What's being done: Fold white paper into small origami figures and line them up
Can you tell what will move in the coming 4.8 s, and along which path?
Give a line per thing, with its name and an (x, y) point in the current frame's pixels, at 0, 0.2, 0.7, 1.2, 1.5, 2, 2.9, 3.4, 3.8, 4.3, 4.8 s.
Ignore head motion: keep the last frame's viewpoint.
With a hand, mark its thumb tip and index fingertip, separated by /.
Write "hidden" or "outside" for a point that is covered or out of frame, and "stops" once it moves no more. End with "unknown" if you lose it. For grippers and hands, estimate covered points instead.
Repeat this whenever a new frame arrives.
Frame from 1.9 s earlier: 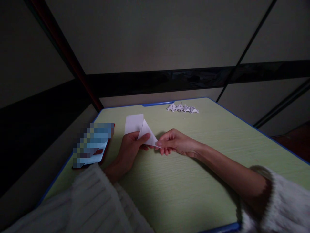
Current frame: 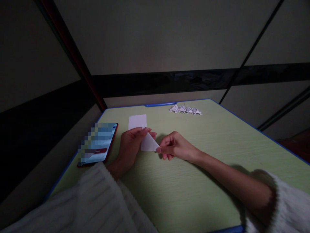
creased white origami paper: (148, 144) (148, 144) (147, 147) (148, 148) (150, 148) (148, 146) (156, 150) (157, 151) (149, 143) (143, 133) (163, 143)
left hand: (150, 129)/(152, 131) (149, 128)/(151, 132) (148, 130)/(151, 135) (149, 132)/(152, 135) (156, 139)/(154, 137) (148, 132)/(148, 131) (155, 136)/(151, 143) (157, 138)/(152, 147) (144, 130)/(142, 144) (138, 126)/(136, 138) (161, 142)/(159, 150)
right hand: (154, 151)/(161, 156) (154, 152)/(161, 156) (151, 153)/(156, 159) (151, 146)/(157, 156) (153, 144)/(161, 153) (151, 143)/(157, 153) (158, 141)/(160, 147) (156, 142)/(159, 150) (160, 139)/(162, 146) (165, 130)/(166, 135) (164, 129)/(166, 136)

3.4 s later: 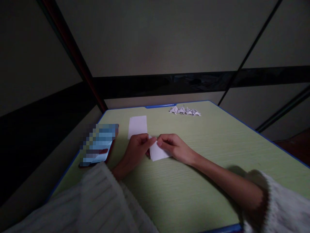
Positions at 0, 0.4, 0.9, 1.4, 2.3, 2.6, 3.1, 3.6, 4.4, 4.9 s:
creased white origami paper: (157, 151) (150, 144) (144, 134) (163, 144) (171, 137) (178, 128) (162, 132) (152, 136) (160, 136) (159, 137)
left hand: (157, 139)/(152, 148) (145, 131)/(143, 145) (138, 128)/(137, 139) (161, 143)/(159, 151) (156, 144)/(159, 152) (153, 143)/(157, 149) (158, 141)/(158, 136) (150, 136)/(151, 140) (157, 138)/(154, 140) (152, 137)/(152, 136)
right hand: (156, 143)/(159, 151) (160, 140)/(162, 147) (165, 132)/(166, 136) (164, 131)/(166, 137) (175, 122)/(178, 131) (185, 118)/(186, 125) (171, 123)/(171, 129) (156, 146)/(154, 131) (162, 133)/(166, 141) (165, 136)/(162, 137)

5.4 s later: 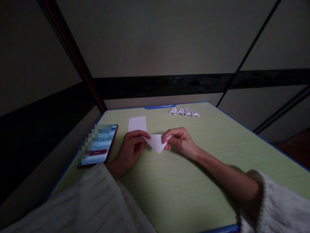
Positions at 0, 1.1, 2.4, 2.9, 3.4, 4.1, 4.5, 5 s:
creased white origami paper: (157, 142) (153, 137) (153, 138) (153, 138) (153, 138) (160, 135) (164, 134) (163, 138)
left hand: (146, 140)/(149, 140) (147, 132)/(150, 129) (147, 132)/(150, 132) (146, 132)/(149, 133) (146, 133)/(149, 133) (149, 134)/(150, 139) (153, 138)/(153, 143) (158, 141)/(159, 149)
right hand: (165, 139)/(164, 143) (169, 140)/(159, 145) (170, 142)/(159, 147) (170, 142)/(158, 147) (170, 142)/(158, 148) (169, 131)/(170, 122) (171, 126)/(172, 129) (165, 130)/(167, 131)

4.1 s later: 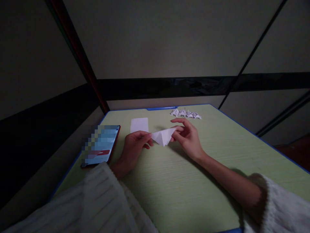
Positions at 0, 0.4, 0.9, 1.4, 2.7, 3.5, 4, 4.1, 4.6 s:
creased white origami paper: (163, 137) (166, 136) (165, 140) (167, 141) (166, 144) (165, 149) (166, 149) (166, 149) (169, 150)
left hand: (152, 135)/(153, 140) (156, 140)/(156, 144) (161, 143)/(161, 151) (161, 144)/(161, 153) (163, 147)/(161, 158) (164, 146)/(164, 158) (162, 146)/(156, 161) (162, 146)/(155, 161) (165, 148)/(159, 159)
right hand: (172, 132)/(173, 124) (174, 128)/(175, 131) (168, 132)/(170, 133) (169, 131)/(170, 128) (164, 135)/(167, 141) (163, 134)/(165, 144) (163, 135)/(166, 146) (167, 132)/(170, 146) (166, 133)/(173, 145)

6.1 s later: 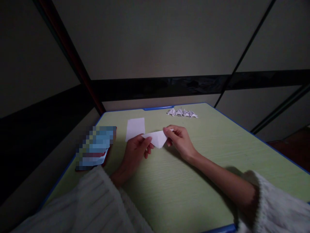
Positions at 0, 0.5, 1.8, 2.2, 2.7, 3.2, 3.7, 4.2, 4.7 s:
creased white origami paper: (158, 138) (149, 146) (156, 139) (155, 139) (154, 140) (155, 147) (157, 149) (147, 133) (161, 159)
left hand: (153, 138)/(152, 146) (145, 133)/(143, 145) (158, 144)/(156, 146) (153, 139)/(154, 143) (152, 140)/(152, 141) (163, 154)/(159, 151) (158, 145)/(158, 146) (131, 130)/(130, 132) (150, 137)/(150, 140)
right hand: (164, 129)/(165, 138) (157, 144)/(158, 149) (159, 136)/(161, 143) (159, 135)/(162, 143) (161, 136)/(166, 136) (153, 163)/(164, 155) (159, 152)/(162, 152) (163, 138)/(170, 140) (158, 143)/(158, 145)

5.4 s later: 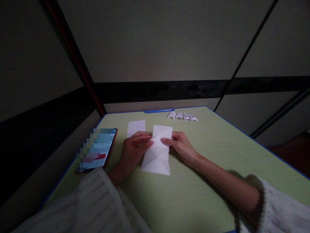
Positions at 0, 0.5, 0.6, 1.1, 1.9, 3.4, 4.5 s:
creased white origami paper: (158, 150) (158, 149) (158, 150) (157, 155) (159, 158) (161, 158) (163, 168)
left hand: (153, 141)/(152, 139) (148, 134)/(154, 137) (149, 135)/(155, 139) (155, 144)/(156, 146) unknown
right hand: (160, 140)/(161, 142) (160, 140)/(161, 142) (160, 141)/(161, 142) (159, 142)/(160, 142) (157, 144)/(162, 144) (160, 142)/(161, 142) (157, 148)/(161, 148)

